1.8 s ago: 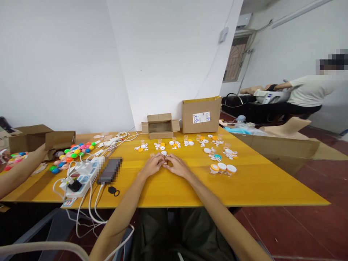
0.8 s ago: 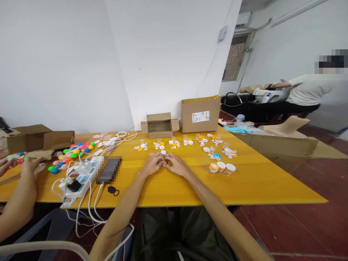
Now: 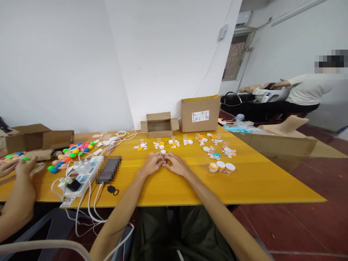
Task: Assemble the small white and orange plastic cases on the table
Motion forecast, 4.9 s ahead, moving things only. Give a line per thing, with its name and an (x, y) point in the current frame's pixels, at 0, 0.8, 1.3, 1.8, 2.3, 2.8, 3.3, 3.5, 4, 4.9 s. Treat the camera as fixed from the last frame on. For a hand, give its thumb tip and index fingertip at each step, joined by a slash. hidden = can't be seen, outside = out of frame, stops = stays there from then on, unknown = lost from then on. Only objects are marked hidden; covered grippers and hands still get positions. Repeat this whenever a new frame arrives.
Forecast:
right hand: (162, 165)/(162, 163) (162, 165)/(162, 162) (162, 165)/(163, 163) (166, 161)/(161, 161) stops

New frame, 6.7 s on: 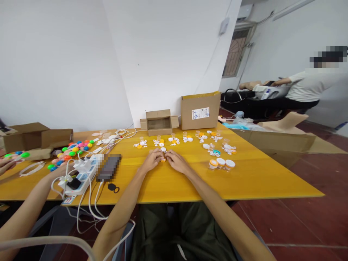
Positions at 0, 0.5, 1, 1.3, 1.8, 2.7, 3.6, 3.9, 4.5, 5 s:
left hand: (163, 157)/(164, 161) (164, 157)/(164, 161) (164, 157)/(164, 161) (164, 158)/(164, 161) (164, 157)/(164, 161) (163, 158)/(164, 161) (163, 158)/(164, 161) (163, 158)/(164, 162) (163, 158)/(164, 161) (159, 152)/(160, 154)
right hand: (167, 159)/(162, 159) (167, 158)/(162, 159) (167, 158)/(162, 159) (166, 159)/(161, 159) (166, 159)/(161, 159) (166, 159)/(161, 159) (166, 159)/(161, 159) (167, 159)/(162, 160) (168, 153)/(163, 153) (164, 153)/(161, 153)

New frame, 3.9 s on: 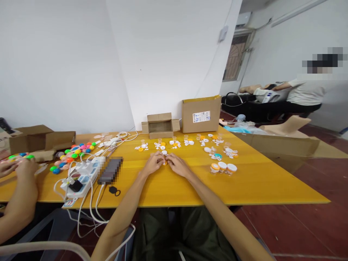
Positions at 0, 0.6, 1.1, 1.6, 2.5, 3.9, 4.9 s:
round white case lid: (164, 152) (164, 152) (165, 153) (170, 152) (175, 151) (169, 159) (167, 160)
left hand: (164, 161)/(165, 165) (164, 161)/(165, 164) (160, 155)/(162, 157) (158, 156)/(160, 153) (165, 166)/(165, 162) (168, 164)/(167, 162) (167, 163)/(167, 163)
right hand: (168, 162)/(163, 163) (169, 156)/(164, 156) (165, 156)/(162, 156) (169, 153)/(169, 155) (175, 149)/(175, 154) (166, 155)/(170, 160) (165, 160)/(164, 164)

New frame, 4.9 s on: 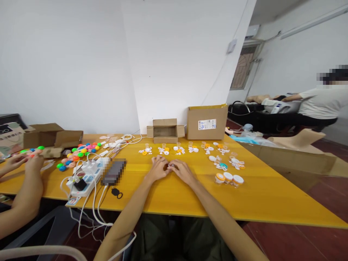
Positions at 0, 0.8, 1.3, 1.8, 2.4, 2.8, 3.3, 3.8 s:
left hand: (170, 169)/(170, 168) (172, 169)/(170, 168) (172, 169)/(170, 168) (172, 169)/(170, 167) (171, 168)/(171, 167) (171, 169)/(171, 165) (163, 166)/(168, 161) (157, 164)/(161, 158)

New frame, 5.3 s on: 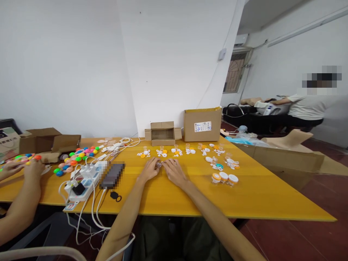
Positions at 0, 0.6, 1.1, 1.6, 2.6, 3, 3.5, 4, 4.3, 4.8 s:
left hand: (157, 168)/(161, 162) (156, 169)/(161, 162) (159, 169)/(161, 168) (156, 167)/(159, 166) (159, 158)/(160, 159) (164, 159)/(164, 159) stops
right hand: (166, 169)/(160, 167) (163, 167)/(160, 167) (164, 166)/(161, 167) (165, 166)/(163, 165) (166, 162)/(163, 166) stops

